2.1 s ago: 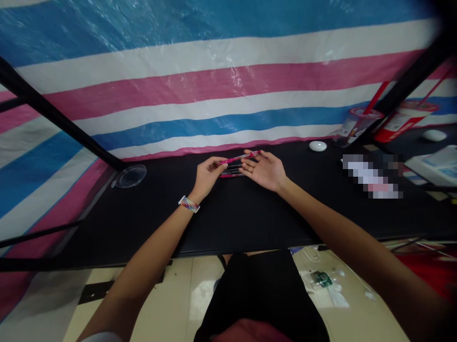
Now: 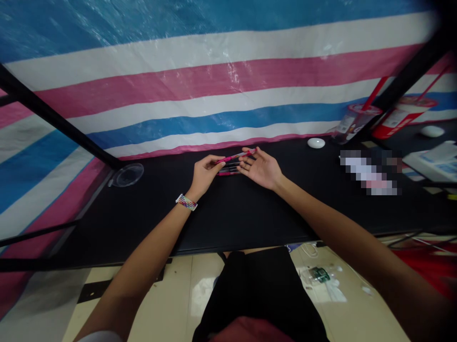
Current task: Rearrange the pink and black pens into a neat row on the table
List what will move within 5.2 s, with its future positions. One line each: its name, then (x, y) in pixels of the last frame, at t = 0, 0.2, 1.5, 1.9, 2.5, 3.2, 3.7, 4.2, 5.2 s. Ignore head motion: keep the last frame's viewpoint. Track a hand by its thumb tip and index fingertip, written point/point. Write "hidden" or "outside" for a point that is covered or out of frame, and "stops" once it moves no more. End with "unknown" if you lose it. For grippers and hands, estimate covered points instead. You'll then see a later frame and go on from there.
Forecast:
pink pen: (236, 156) (237, 156) (229, 157) (231, 161) (231, 161) (233, 161) (233, 163) stops
left hand: (226, 163)/(225, 159) (226, 163)/(225, 159) (218, 161)/(220, 159) (219, 164)/(222, 161) (218, 162)/(221, 159) (216, 164)/(221, 161) (215, 165)/(222, 163) (218, 161)/(221, 158) (225, 160)/(227, 158)
right hand: (255, 146)/(245, 149) (253, 147)/(244, 151) (247, 158)/(243, 158) (248, 159)/(241, 159) (249, 157)/(241, 158) (248, 161)/(239, 160) (251, 161)/(241, 160) (249, 156)/(242, 149) (239, 167)/(231, 163)

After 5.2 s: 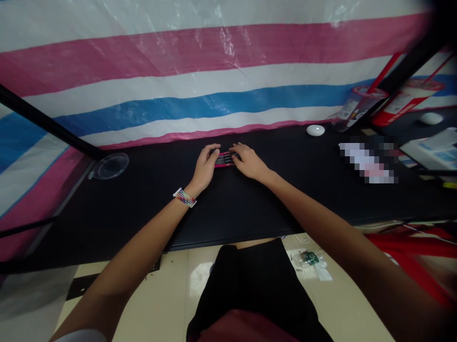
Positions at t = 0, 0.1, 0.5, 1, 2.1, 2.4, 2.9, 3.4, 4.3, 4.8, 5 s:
pink pen: (226, 165) (226, 165) (226, 165) (223, 167) (226, 153) (227, 148) (227, 148) (228, 146) (230, 144) stops
left hand: (219, 149)/(221, 147) (220, 150)/(222, 148) (217, 149)/(219, 148) (213, 147)/(216, 149) (221, 152)/(223, 152) (216, 150)/(218, 148) (216, 148)/(215, 151) (215, 148)/(214, 155) (214, 149)/(211, 146) (212, 146)/(210, 153) (210, 146)/(210, 150)
right hand: (234, 157)/(226, 152) (234, 157)/(226, 152) (235, 156)/(227, 149) (229, 167)/(224, 169) (232, 151)/(230, 152) (234, 145)/(235, 149) (234, 145)/(234, 144) (239, 141)/(238, 142) (241, 143)/(245, 140) (242, 143)/(247, 140) (244, 142)/(249, 139)

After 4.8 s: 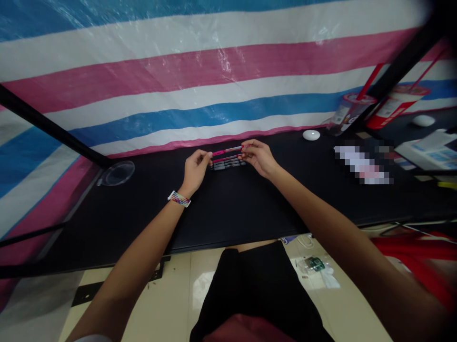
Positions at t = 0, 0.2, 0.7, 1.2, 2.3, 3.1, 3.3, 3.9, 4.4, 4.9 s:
left hand: (212, 152)/(211, 159) (210, 153)/(210, 157) (207, 153)/(207, 149) (205, 151)/(205, 148) (205, 152)/(205, 148) (205, 152)/(204, 148) (205, 152)/(204, 148) (207, 152)/(207, 150) (214, 156)/(215, 155) (217, 157)/(215, 155)
right hand: (241, 149)/(245, 146) (243, 148)/(247, 145) (252, 145)/(254, 141) (255, 144)/(256, 140) (257, 143)/(258, 139) (258, 143)/(261, 139) (259, 143)/(261, 140) (251, 147)/(252, 144) (245, 150)/(246, 146) (244, 149)/(245, 146)

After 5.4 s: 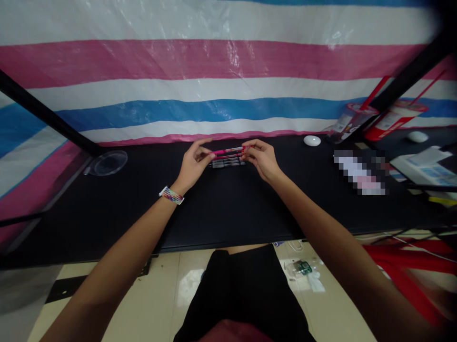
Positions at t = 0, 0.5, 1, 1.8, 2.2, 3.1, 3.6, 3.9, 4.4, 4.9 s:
left hand: (217, 155)/(214, 142) (215, 153)/(214, 142) (217, 157)/(216, 154) (218, 156)/(218, 155) (218, 156)/(218, 154) (217, 156)/(217, 152) (219, 156)/(218, 153) (217, 155)/(217, 153) (218, 157)/(218, 154) (215, 154)/(214, 150)
right hand: (244, 149)/(245, 147) (242, 151)/(243, 147) (242, 151)/(242, 148) (248, 142)/(237, 141) (249, 140)/(237, 142) (254, 136)/(236, 139) (253, 137)/(237, 141) (256, 135)/(236, 139) (251, 140)/(239, 142) (241, 141)/(241, 145)

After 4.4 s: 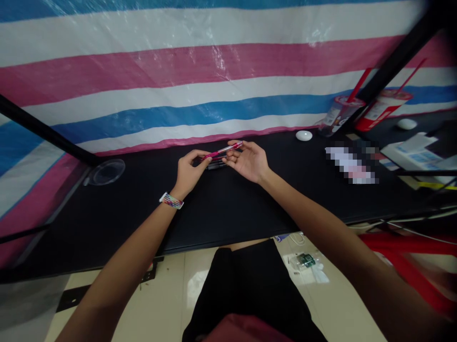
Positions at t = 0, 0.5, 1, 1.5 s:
right hand: (242, 140)/(231, 142) (234, 141)/(234, 145) (233, 150)/(230, 150) (235, 151)/(230, 152)

